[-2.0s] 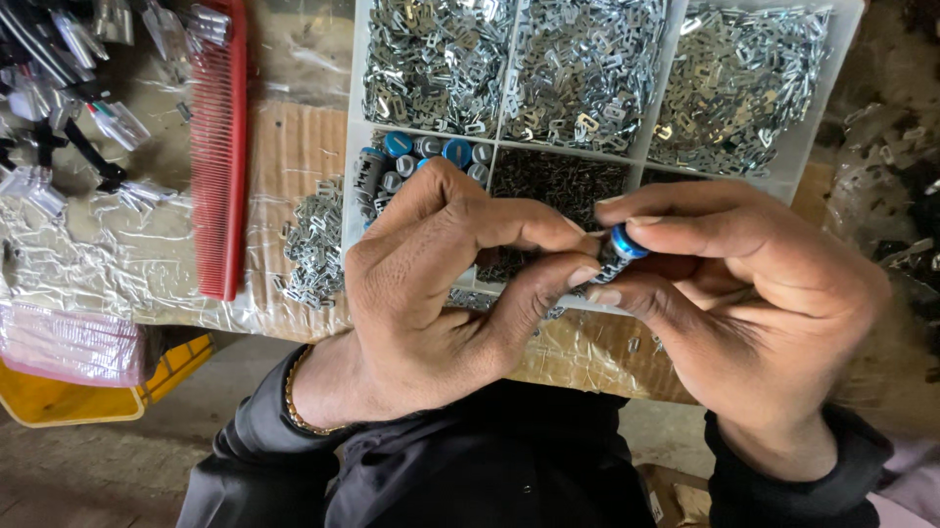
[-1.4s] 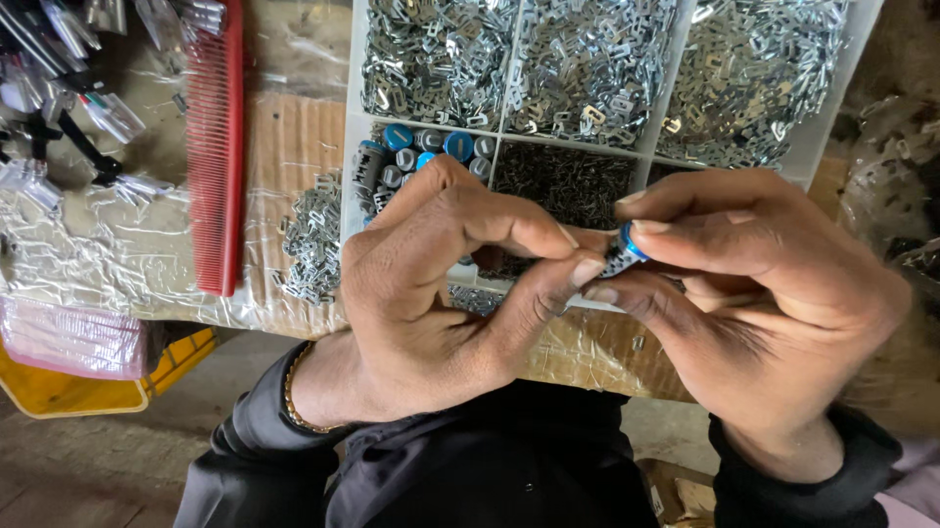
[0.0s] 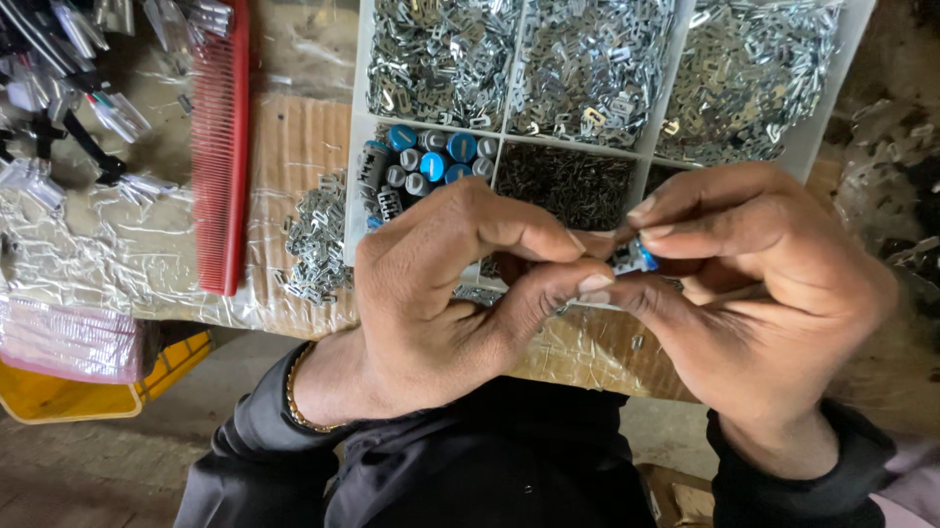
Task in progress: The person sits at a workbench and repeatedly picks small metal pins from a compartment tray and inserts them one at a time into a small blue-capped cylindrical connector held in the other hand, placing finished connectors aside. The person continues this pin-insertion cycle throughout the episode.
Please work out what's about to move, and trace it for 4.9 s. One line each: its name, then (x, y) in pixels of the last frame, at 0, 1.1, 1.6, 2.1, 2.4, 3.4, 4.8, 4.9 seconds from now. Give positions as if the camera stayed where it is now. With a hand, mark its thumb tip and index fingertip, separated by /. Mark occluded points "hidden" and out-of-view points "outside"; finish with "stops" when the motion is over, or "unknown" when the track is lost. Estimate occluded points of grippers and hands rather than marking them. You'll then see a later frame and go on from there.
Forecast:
blue-capped lock cylinder: (633, 258) (654, 207) (650, 438) (603, 430) (762, 436) (784, 427) (596, 453) (645, 459)
pair of black-headed keys on a ring: hidden hidden hidden hidden (528, 471) (755, 352) stops
left hand: (587, 278)/(559, 246) (582, 208)/(577, 185) (851, 325)/(836, 285) (820, 243)/outside (477, 477)/(542, 471) (525, 377)/(551, 361) (591, 456)/(596, 422) (603, 405)/(624, 368)
right hand: (621, 259)/(666, 228) (643, 238)/(685, 172) (641, 461)/(680, 431) (602, 453)/(626, 430) (767, 462)/(831, 422) (764, 445)/(843, 419) (604, 476)/(614, 444) (638, 483)/(661, 443)

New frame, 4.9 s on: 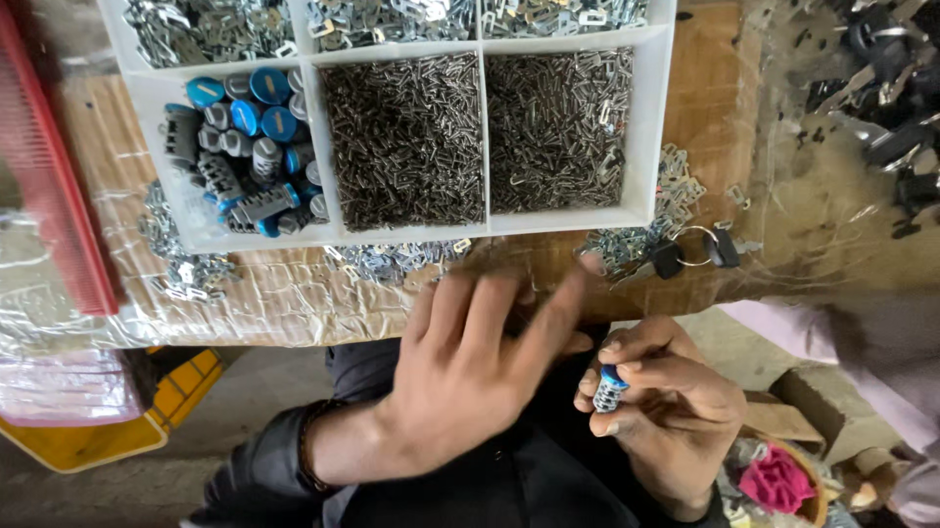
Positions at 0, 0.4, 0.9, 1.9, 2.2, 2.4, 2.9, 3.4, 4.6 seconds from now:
blue-capped lock cylinder: (609, 389) (583, 383) (516, 373) (439, 408) (442, 415) (446, 385) (446, 374) (452, 382) (476, 404)
left hand: (551, 343)/(559, 299) (493, 373)/(491, 368) (472, 404)/(464, 389) (303, 326)/(238, 278) (340, 331)/(268, 267) (356, 348)/(304, 288) (403, 408)/(383, 412) (388, 376)/(355, 348) (349, 362)/(371, 331)
right hand: (606, 415)/(623, 369) (572, 410)/(603, 349) (518, 398)/(527, 357) (442, 428)/(442, 381) (437, 435)/(438, 395) (451, 412)/(444, 368) (453, 395)/(448, 343) (458, 406)/(451, 358) (474, 438)/(476, 378)

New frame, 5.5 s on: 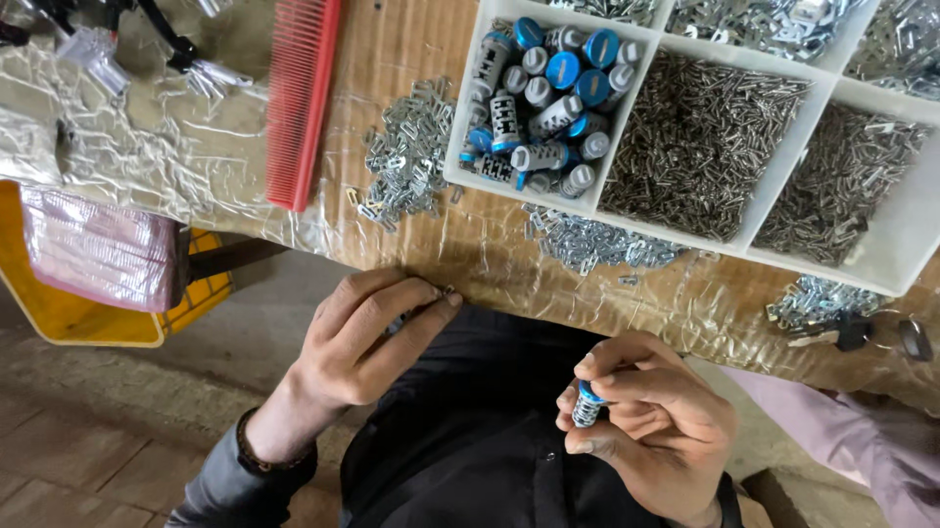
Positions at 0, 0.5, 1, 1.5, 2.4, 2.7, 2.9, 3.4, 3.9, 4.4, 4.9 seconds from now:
blue-capped lock cylinder: (587, 405) (582, 376) (594, 390) (654, 417) (659, 378) (670, 375) (660, 378) (613, 425) (722, 458) (706, 431) (733, 443)
small metal lock wafer: (445, 292) (561, 395) hidden hidden hidden hidden hidden hidden hidden hidden hidden
left hand: (429, 309)/(445, 295) (526, 400)/(529, 395) (589, 396)/(592, 388) (658, 428)/(666, 379) (683, 175)/(698, 158) (677, 302)/(704, 292) (641, 389)/(638, 376) (618, 435)/(607, 410) (715, 373)/(731, 323) (597, 367)/(628, 352) (674, 354)/(732, 322)
right hand: (575, 432)/(599, 379) (575, 408)/(595, 350) (592, 411)/(609, 372) (647, 446)/(666, 391) (642, 401)/(678, 352) (658, 395)/(699, 365) (632, 399)/(686, 363) (606, 437)/(634, 415) (701, 479)/(743, 447) (680, 446)/(732, 413) (713, 463)/(756, 437)

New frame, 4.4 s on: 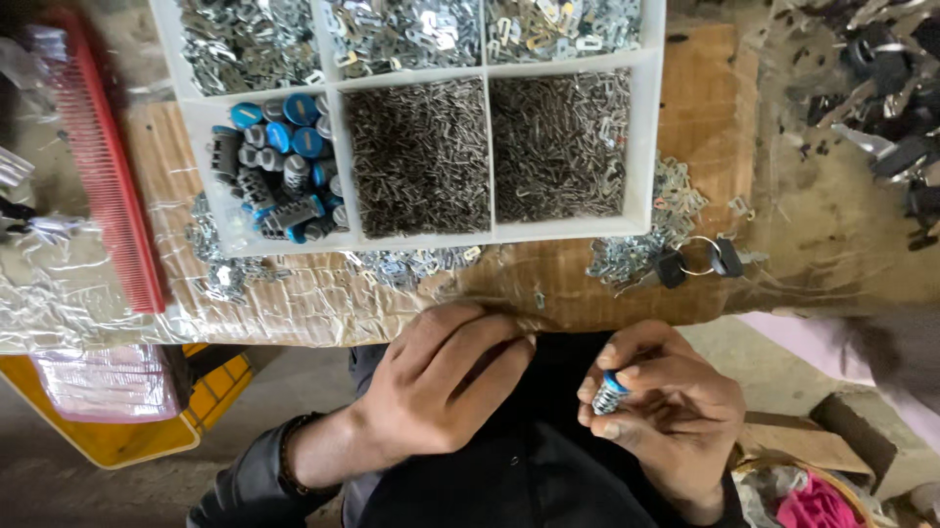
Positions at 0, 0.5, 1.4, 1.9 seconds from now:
blue-capped lock cylinder: (609, 393) (629, 399) (602, 378) (635, 369)
left hand: (495, 362)/(509, 341) (539, 333)/(562, 289) (476, 399)/(461, 386) (452, 329)/(466, 293)
right hand: (596, 414)/(623, 369) (619, 424)/(645, 387) (591, 400)/(622, 352) (623, 397)/(658, 357)

